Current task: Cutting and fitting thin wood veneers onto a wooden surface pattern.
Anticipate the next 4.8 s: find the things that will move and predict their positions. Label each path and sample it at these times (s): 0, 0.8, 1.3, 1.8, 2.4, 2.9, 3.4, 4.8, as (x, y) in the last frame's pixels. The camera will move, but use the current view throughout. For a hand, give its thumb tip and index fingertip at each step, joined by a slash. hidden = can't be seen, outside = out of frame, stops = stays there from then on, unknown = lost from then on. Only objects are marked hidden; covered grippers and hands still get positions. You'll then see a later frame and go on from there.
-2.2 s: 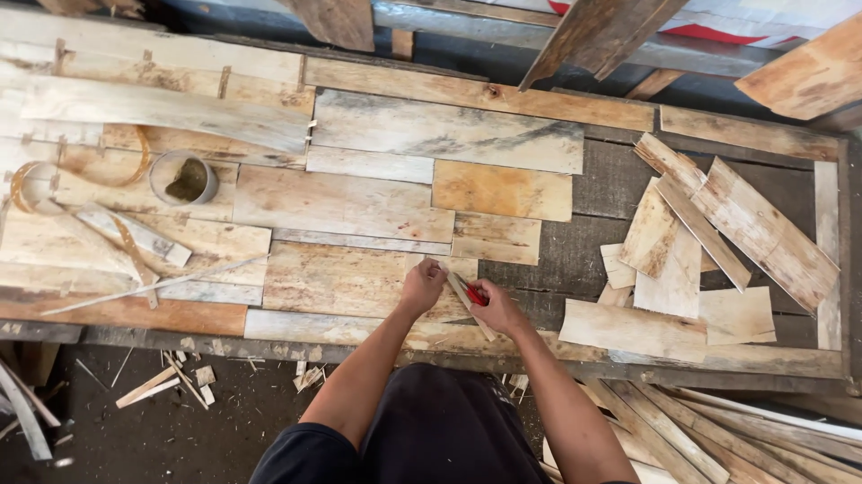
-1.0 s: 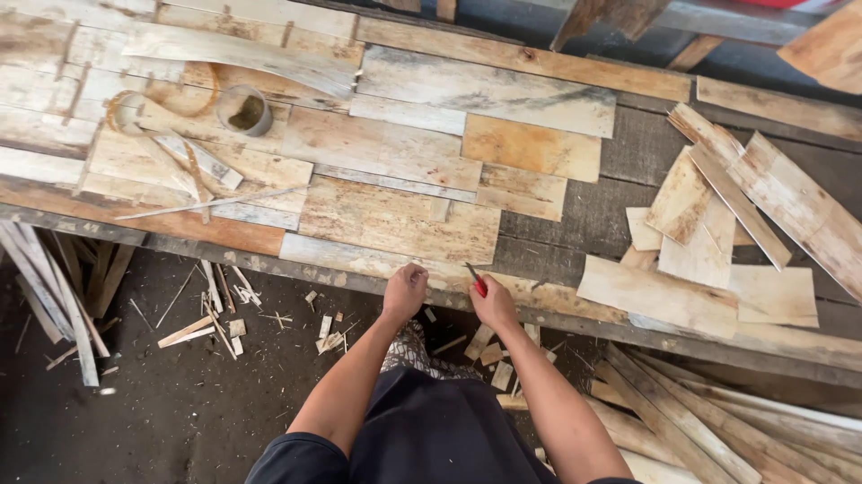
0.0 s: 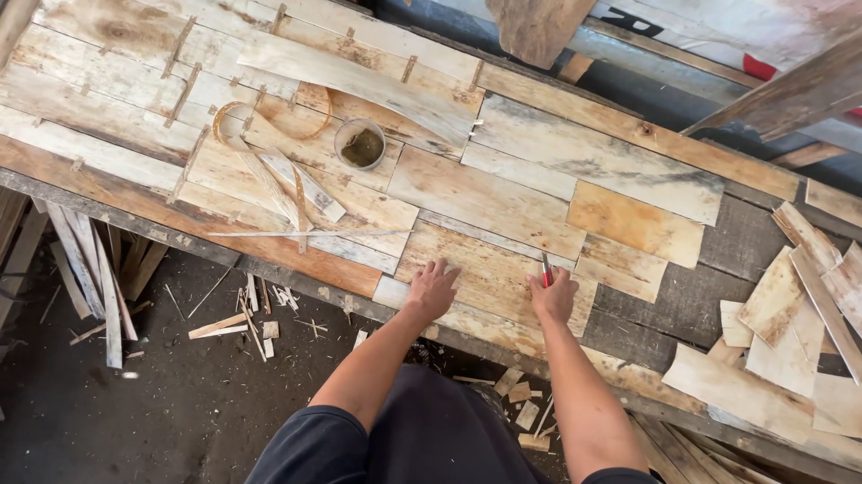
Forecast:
red utility knife: (547, 276) (519, 310) (497, 335) (480, 306) (442, 272) (439, 264) (438, 241) (427, 190)
long pale curved veneer sheet: (358, 85) (358, 85) (358, 85) (358, 85) (358, 85) (358, 85) (358, 85) (360, 104)
long thin veneer sliver: (310, 234) (310, 234) (310, 234) (310, 234) (310, 234) (268, 229) (272, 227) (250, 220)
small rectangular veneer chip: (533, 269) (499, 325) (487, 386) hidden hidden hidden hidden hidden
left hand: (455, 293)/(458, 268) (450, 292)/(456, 275) (449, 320)/(451, 308) (413, 298)/(415, 282) (385, 262)/(392, 243) (371, 246)/(358, 213) (386, 229)/(376, 232) (345, 129)/(345, 136)
right hand: (527, 277)/(560, 269) (510, 315)/(512, 308) (489, 342)/(486, 337) (471, 310)/(477, 308) (431, 275)/(442, 278) (428, 265)/(438, 268) (427, 239)/(432, 240) (445, 161)/(441, 163)

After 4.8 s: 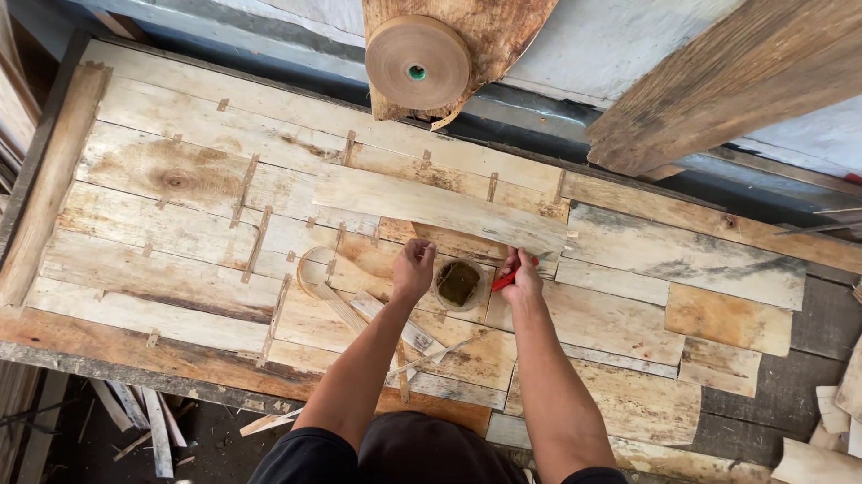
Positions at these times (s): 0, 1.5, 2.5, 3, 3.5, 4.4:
red utility knife: (506, 278) (366, 251) (447, 274) (495, 329) (565, 361) (634, 382)
long pale curved veneer sheet: (439, 210) (247, 174) (280, 183) stops
long curled brown paper tape: (323, 253) (323, 253) (313, 277) (341, 309) (371, 308) (375, 333)
left hand: (433, 244)/(428, 247) (315, 222)/(288, 217) (408, 278)/(406, 277) (470, 317)/(466, 315) (512, 350)/(508, 348) (500, 353)/(500, 352)
right hand: (522, 247)/(518, 248) (367, 249)/(377, 235) (446, 250)/(447, 258) (478, 306)/(477, 309) (548, 340)/(547, 342) (599, 364)/(622, 344)

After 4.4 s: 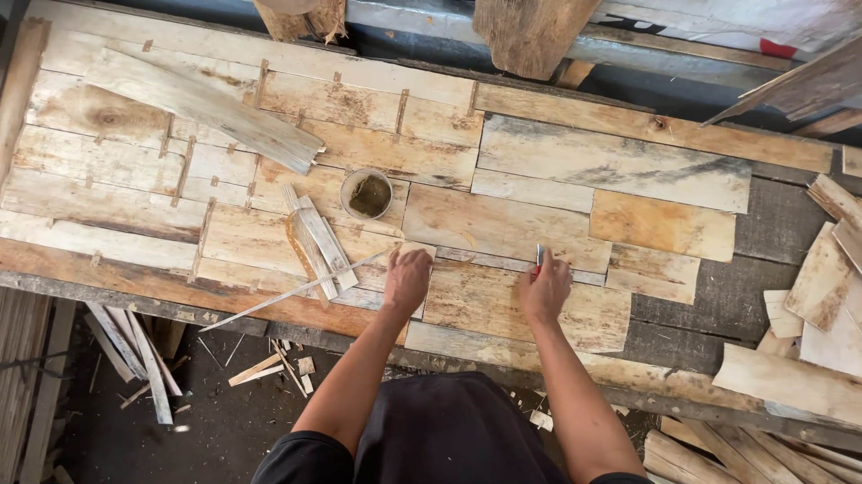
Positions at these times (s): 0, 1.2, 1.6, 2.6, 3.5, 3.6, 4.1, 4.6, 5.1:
clear plastic cup with sponge: (366, 194) (366, 194) (366, 194) (366, 194) (399, 196) (432, 202) (545, 221) stops
left hand: (425, 262)/(428, 263) (402, 263)/(404, 265) (402, 263)/(404, 259) (381, 250)/(380, 252) (399, 252)/(399, 253) (417, 253)/(416, 253) (464, 268)/(462, 269) (434, 276)/(431, 276) (382, 285)/(377, 285)
right hand: (526, 271)/(547, 249) (440, 274)/(443, 259) (439, 273)/(442, 263) (400, 212)/(415, 204) (418, 209)/(417, 209) (447, 217)/(447, 216) (553, 239)/(554, 241) (441, 237)/(441, 235) (380, 259)/(377, 250)

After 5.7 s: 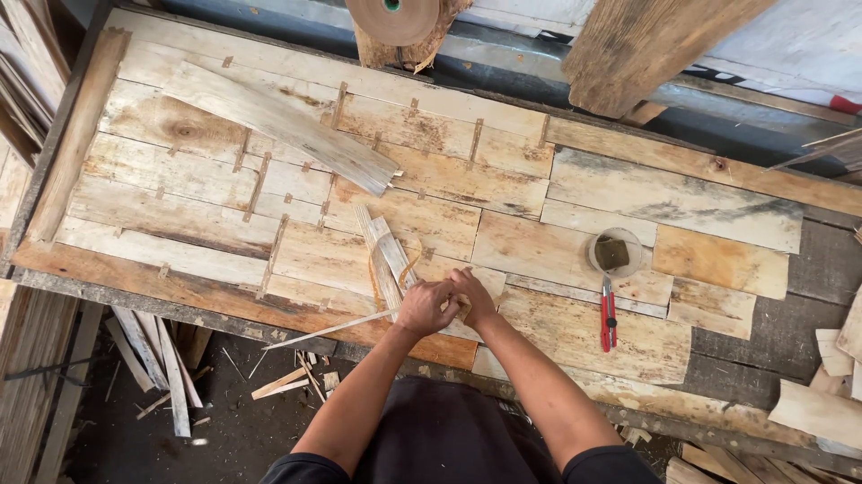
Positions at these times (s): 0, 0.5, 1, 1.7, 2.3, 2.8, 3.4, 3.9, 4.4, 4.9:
long thin veneer sliver: (353, 323) (418, 358) hidden hidden hidden hidden hidden hidden hidden hidden
long curled brown paper tape: (377, 262) (390, 252) (396, 248) (394, 246) (390, 243) (386, 245) (408, 217) stops
short brown paper tape strip: hidden hidden hidden hidden hidden hidden (521, 272) (547, 287) (603, 259) (632, 248)
left hand: (455, 301)/(449, 298) (464, 294)/(457, 296) (502, 302)/(496, 303) (492, 300)/(487, 300) (483, 288)/(479, 288) (459, 271)/(462, 259) (516, 286)/(506, 291) (548, 286)/(546, 290) (574, 282)/(571, 286) (591, 272)/(581, 282)
right hand: (456, 303)/(446, 295) (444, 335)/(445, 328) (507, 298)/(503, 298) (500, 296)/(500, 295) (486, 288)/(486, 291) (493, 272)/(488, 272) (531, 261)/(531, 259) (554, 276)/(554, 266) (581, 272)/(577, 271) (629, 247)/(627, 246)

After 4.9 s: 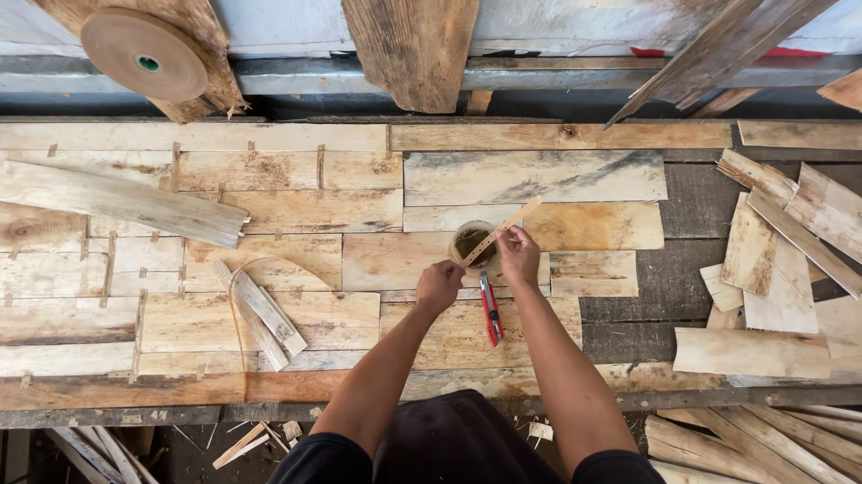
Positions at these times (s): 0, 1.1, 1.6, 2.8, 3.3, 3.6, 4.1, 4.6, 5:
short brown paper tape strip: (500, 231) (495, 230) (492, 230) (456, 275) (453, 275) (449, 276) (443, 276) (405, 277) (376, 282)
left hand: (464, 264)/(461, 275) (475, 262)/(467, 282) (475, 268)/(464, 286) (428, 307)/(420, 329) (419, 315)/(413, 338) (417, 313)/(411, 337) (412, 317)/(407, 333) (385, 327)/(387, 335) (373, 331)/(373, 343)
right hand: (497, 231)/(499, 229) (470, 252)/(501, 247) (471, 251)/(500, 248) (476, 244)/(499, 243) (485, 235)/(500, 240) (500, 231)/(503, 235) (474, 232)/(480, 234) (420, 229)/(425, 230) (375, 228)/(382, 226)

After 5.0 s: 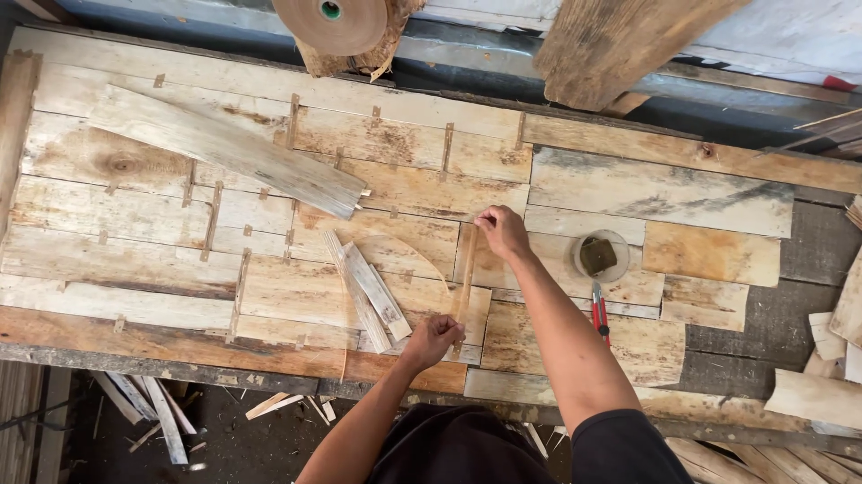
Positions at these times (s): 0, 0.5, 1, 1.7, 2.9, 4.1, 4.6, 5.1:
left hand: (462, 326)/(458, 337) (455, 320)/(452, 333) (454, 318)/(451, 330) (452, 318)/(447, 331) (443, 275)/(449, 242) (445, 268)/(449, 245) (454, 259)/(448, 249) (457, 238)/(449, 235)
right hand: (476, 221)/(482, 219) (464, 217)/(470, 216) (463, 217)/(470, 217) (462, 218)/(470, 218) (477, 223)/(480, 216) (465, 254)/(492, 223) stops

